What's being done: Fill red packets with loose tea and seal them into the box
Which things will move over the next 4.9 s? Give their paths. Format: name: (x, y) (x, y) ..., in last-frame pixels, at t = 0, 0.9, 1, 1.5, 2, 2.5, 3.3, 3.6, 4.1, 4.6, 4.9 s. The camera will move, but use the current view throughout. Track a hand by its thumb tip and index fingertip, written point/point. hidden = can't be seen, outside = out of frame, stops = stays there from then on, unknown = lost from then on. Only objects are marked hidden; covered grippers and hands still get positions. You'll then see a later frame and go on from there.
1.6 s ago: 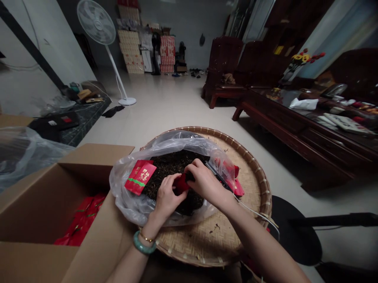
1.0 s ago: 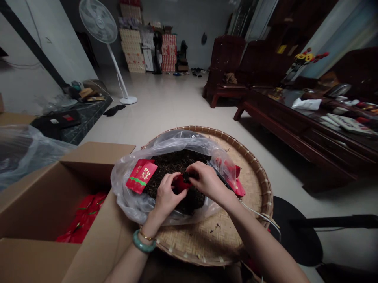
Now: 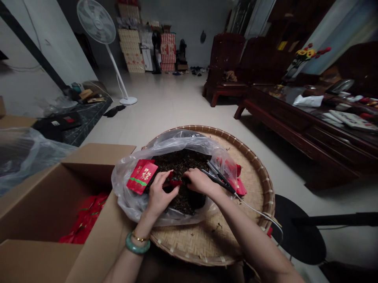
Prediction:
red tea packet with green stripe: (173, 183) (174, 184) (173, 183) (180, 183) (180, 182) (182, 182) (181, 183) (182, 185) stops
left hand: (177, 184)/(174, 171) (171, 186)/(175, 173) (169, 183)/(175, 175) (175, 178)/(181, 176) (175, 177)/(181, 176) (178, 177)/(182, 177) (176, 178)/(179, 179) (178, 176)/(181, 177) (180, 177)/(180, 178) (179, 182)/(180, 182) (180, 181)/(180, 182)
right hand: (189, 184)/(184, 179) (195, 170)/(194, 167) (195, 170)/(193, 167) (189, 176)/(182, 167) (186, 178)/(180, 169) (186, 172)/(181, 167) (189, 177)/(174, 173) (185, 180)/(177, 172) (185, 181)/(183, 178) (187, 180)/(183, 169) (187, 179)/(185, 178)

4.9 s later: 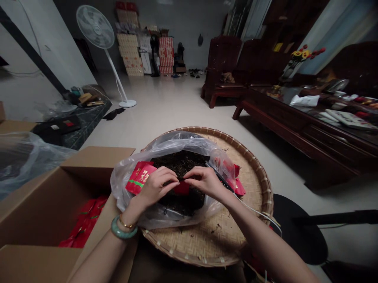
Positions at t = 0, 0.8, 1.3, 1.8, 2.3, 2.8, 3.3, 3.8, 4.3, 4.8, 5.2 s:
red tea packet with green stripe: (181, 188) (181, 191) (186, 183) (181, 188) (178, 195) (179, 195) (179, 196) (177, 194) (181, 195) (179, 194) (176, 188)
left hand: (178, 183)/(178, 183) (181, 185)/(182, 175) (189, 187)/(191, 179) (183, 191)/(182, 174) (173, 191)/(177, 191) (175, 193)/(179, 192) (177, 195)/(178, 195) (173, 192)/(178, 192) (178, 192)/(180, 192) (176, 193)/(178, 189) (185, 194)/(183, 187)
right hand: (185, 180)/(183, 179) (185, 186)/(187, 189) (187, 177)/(189, 179) (183, 183)/(182, 186) (183, 181)/(180, 182) (179, 170)/(174, 170) (177, 169)/(173, 167) (183, 168)/(180, 164) (183, 185)/(181, 182) (180, 194)/(181, 195) (181, 182)/(179, 170)

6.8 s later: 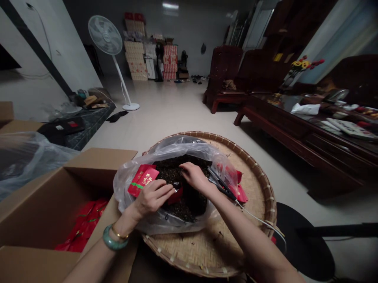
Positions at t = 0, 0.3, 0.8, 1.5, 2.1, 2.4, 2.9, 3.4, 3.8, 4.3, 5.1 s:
red tea packet with green stripe: (175, 195) (175, 196) (179, 195) (178, 198) (177, 198) (176, 198) (172, 196) (179, 194) (185, 197) (188, 203) (188, 204)
left hand: (169, 193)/(176, 191) (171, 193)/(176, 193) (175, 196)/(177, 197) (174, 198)/(176, 199) (174, 197)/(178, 198) (171, 199)/(172, 200) (173, 202)/(174, 181) (186, 201)/(186, 197) (185, 191)/(190, 191) (190, 189)/(189, 191) (200, 201)/(194, 195)
right hand: (184, 173)/(178, 169) (179, 173)/(174, 173) (186, 178)/(186, 176) (188, 181)/(182, 181) (178, 196)/(176, 195) (177, 200)/(179, 196) (177, 199)/(178, 201) (183, 196)/(181, 196) (188, 188)/(186, 178) (190, 190)/(195, 195) (192, 190)/(194, 191)

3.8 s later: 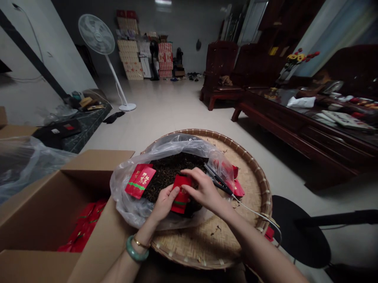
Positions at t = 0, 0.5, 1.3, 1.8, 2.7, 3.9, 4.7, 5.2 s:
red tea packet with green stripe: (181, 194) (184, 199) (184, 201) (185, 201) (188, 206) (187, 201) (188, 202) (186, 205)
black corded heat sealer: (219, 180) (219, 180) (219, 180) (212, 176) (202, 190) (202, 186) (218, 186) (218, 186)
left hand: (181, 188)/(186, 188) (186, 186)/(185, 188) (195, 197)/(191, 192) (195, 199)/(191, 196) (198, 206)/(193, 202) (196, 204)/(191, 201) (196, 200)/(192, 193) (184, 186)/(191, 191)
right hand: (184, 185)/(182, 175) (186, 187)/(191, 192) (188, 187)/(189, 187) (203, 177)/(204, 171) (198, 196)/(193, 187) (199, 192)/(195, 185) (192, 189)/(193, 195) (189, 198)/(189, 202)

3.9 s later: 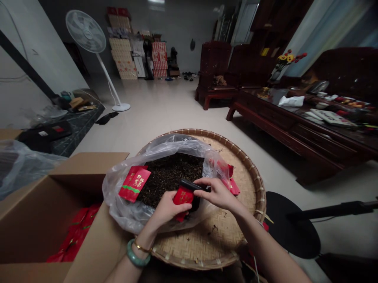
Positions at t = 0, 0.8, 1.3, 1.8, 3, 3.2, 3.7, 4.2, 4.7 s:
red tea packet with green stripe: (135, 184) (135, 184) (135, 184) (135, 184) (174, 204) (176, 206) (175, 204) stops
black corded heat sealer: (198, 187) (214, 186) stops
left hand: (192, 205)/(187, 202) (191, 201)/(188, 194) (179, 188)/(187, 192) unknown
right hand: (194, 193)/(191, 186) (188, 190)/(189, 196) (184, 200)/(185, 203) (147, 204)/(150, 174) (179, 191)/(176, 176) (184, 193)/(178, 182) (186, 192)/(183, 193) (182, 200)/(178, 200) (188, 194)/(177, 202)

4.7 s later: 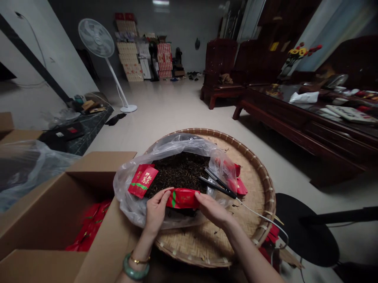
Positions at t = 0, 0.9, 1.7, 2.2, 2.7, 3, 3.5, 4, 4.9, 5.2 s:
red tea packet with green stripe: (182, 198) (165, 190) (173, 191) (170, 194) (172, 193) (170, 191) (173, 190) (174, 191) (177, 190) (177, 191)
left hand: (170, 192)/(172, 188) (167, 194)/(162, 182) (173, 195)/(171, 182) (162, 186)/(167, 186) (162, 184)/(168, 182) (160, 185)/(169, 182) (164, 182)/(169, 180) (165, 183)/(175, 179) (172, 182)/(180, 178) (173, 182)/(183, 176)
right hand: (194, 192)/(183, 199) (176, 185)/(170, 171) (175, 182)/(172, 173) (181, 172)/(178, 168) (183, 174)/(182, 167) (183, 173)/(183, 166) (187, 171)/(185, 167) (194, 162)/(188, 163) (185, 181)/(175, 173) (184, 182)/(177, 183)

